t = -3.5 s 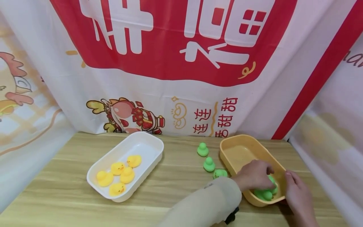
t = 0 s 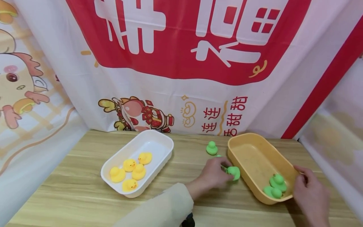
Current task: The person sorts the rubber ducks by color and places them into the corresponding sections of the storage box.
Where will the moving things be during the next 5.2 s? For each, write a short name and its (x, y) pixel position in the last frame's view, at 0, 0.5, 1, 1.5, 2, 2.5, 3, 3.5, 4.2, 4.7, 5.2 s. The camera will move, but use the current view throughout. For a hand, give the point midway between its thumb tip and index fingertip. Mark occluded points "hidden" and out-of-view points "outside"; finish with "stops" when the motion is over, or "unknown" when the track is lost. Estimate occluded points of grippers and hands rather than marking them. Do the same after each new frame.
green rubber duck: (234, 173) (234, 154) (233, 156) (246, 154) (264, 162) (264, 172) (262, 179) stops
left hand: (231, 173) (230, 154) (229, 155) (242, 154) (260, 163) (258, 172) (254, 176) (259, 175) (272, 161) (239, 154) (218, 154)

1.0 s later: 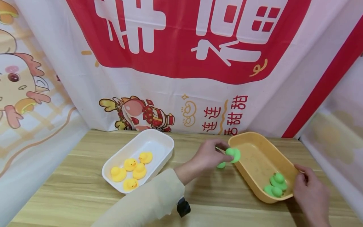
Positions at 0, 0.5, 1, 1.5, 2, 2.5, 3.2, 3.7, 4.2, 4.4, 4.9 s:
green rubber duck: (233, 154) (246, 153) (265, 161) (264, 171) (262, 178) stops
left hand: (229, 154) (242, 153) (260, 162) (259, 171) (255, 175) (259, 174) (272, 160) (239, 153) (218, 153) stops

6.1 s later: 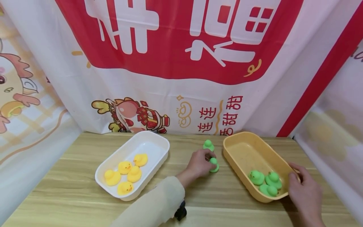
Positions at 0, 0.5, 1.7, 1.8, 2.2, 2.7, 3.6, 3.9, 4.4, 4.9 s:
green rubber duck: (214, 165) (214, 165) (213, 166) (213, 164) (218, 152) (220, 153) (252, 157) (264, 164) (264, 163) (267, 168)
left hand: (214, 162) (213, 163) (213, 162) (213, 161) (217, 150) (220, 150) (253, 154) (263, 162) (263, 160) (264, 166)

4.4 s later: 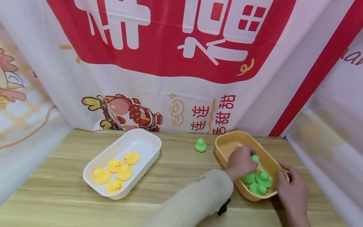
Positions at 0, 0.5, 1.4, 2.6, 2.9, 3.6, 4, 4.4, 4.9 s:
left hand: (254, 159) (255, 165) (257, 149) (193, 156) (192, 154) (190, 154) (191, 155) (192, 156) (192, 149)

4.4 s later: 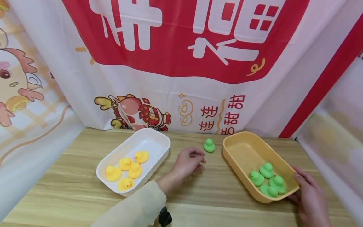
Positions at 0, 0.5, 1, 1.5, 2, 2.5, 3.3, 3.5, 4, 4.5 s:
green rubber duck: (209, 146) (209, 146) (210, 145) (211, 145) (212, 145) (208, 145) (201, 152) (200, 152) (200, 153) (206, 152)
left hand: (201, 156) (201, 149) (206, 145) (208, 144) (212, 146) (207, 144) (201, 150) (200, 151) (199, 151) (205, 149)

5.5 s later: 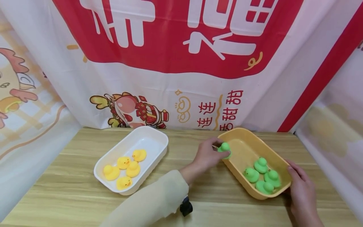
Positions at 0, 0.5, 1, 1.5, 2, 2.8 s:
green rubber duck: (225, 150) (235, 146) (242, 154) (244, 159) stops
left hand: (224, 148) (235, 145) (238, 155) (240, 158) (241, 156) (243, 146)

